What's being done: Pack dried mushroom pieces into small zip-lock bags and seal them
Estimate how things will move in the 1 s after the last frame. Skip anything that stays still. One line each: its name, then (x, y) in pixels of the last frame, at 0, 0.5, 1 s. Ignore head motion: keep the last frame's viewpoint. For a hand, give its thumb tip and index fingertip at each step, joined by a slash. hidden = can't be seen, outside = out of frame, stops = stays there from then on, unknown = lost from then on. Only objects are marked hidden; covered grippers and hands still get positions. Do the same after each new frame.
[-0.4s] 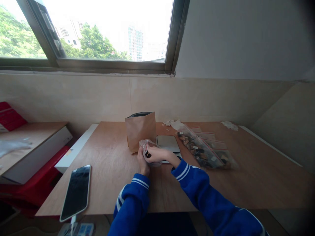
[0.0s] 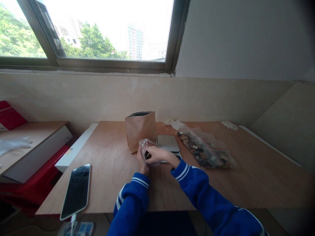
bunch of dried mushroom pieces: (148, 155) (149, 144) (144, 106)
right hand: (147, 161)/(145, 158) (146, 148)/(143, 146) (143, 108)/(139, 105)

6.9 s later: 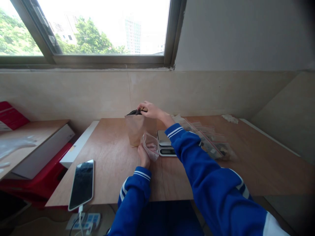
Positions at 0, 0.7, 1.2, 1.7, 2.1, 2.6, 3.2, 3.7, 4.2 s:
small clear zip-lock bag: (150, 147) (151, 147) (151, 147) (155, 151) (162, 156) (163, 156) (155, 151) (146, 153) (149, 156)
right hand: (142, 112)/(137, 111) (139, 110)/(140, 114) (135, 114)/(143, 118) (155, 135)/(157, 133) (165, 142)/(162, 144) (174, 144)/(166, 144) (160, 157)/(159, 155) (198, 149)/(197, 143) (210, 144)/(211, 142)

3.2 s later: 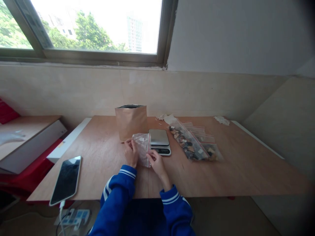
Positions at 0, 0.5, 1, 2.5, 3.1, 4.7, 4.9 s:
small clear zip-lock bag: (142, 149) (135, 151) (137, 154) (128, 157) stops
small clear zip-lock bag: (195, 149) (195, 149) (193, 149) (148, 161) (147, 162) (146, 143) (139, 141)
bunch of dried mushroom pieces: hidden hidden hidden hidden hidden (146, 146) (140, 142)
left hand: (132, 141)/(132, 140) (127, 146)/(121, 143) (141, 158)/(142, 149) (146, 152)/(149, 156) (146, 152)/(149, 157) (137, 143)/(141, 143) (131, 139)/(141, 139)
right hand: (146, 155)/(146, 153) (185, 148)/(185, 143) (198, 145)/(199, 142) (148, 153)/(148, 160) (147, 153)/(146, 160) (158, 135)/(161, 141) (149, 136)/(152, 136)

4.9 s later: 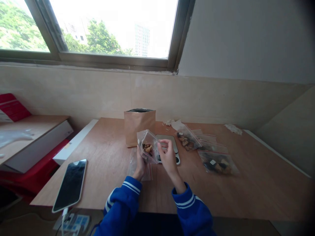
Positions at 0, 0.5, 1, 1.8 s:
bunch of dried mushroom pieces: (148, 149) (148, 151) (145, 155) (151, 128)
right hand: (159, 143)/(162, 143) (144, 155)/(139, 145) (142, 162)/(139, 153) (148, 125)/(149, 126)

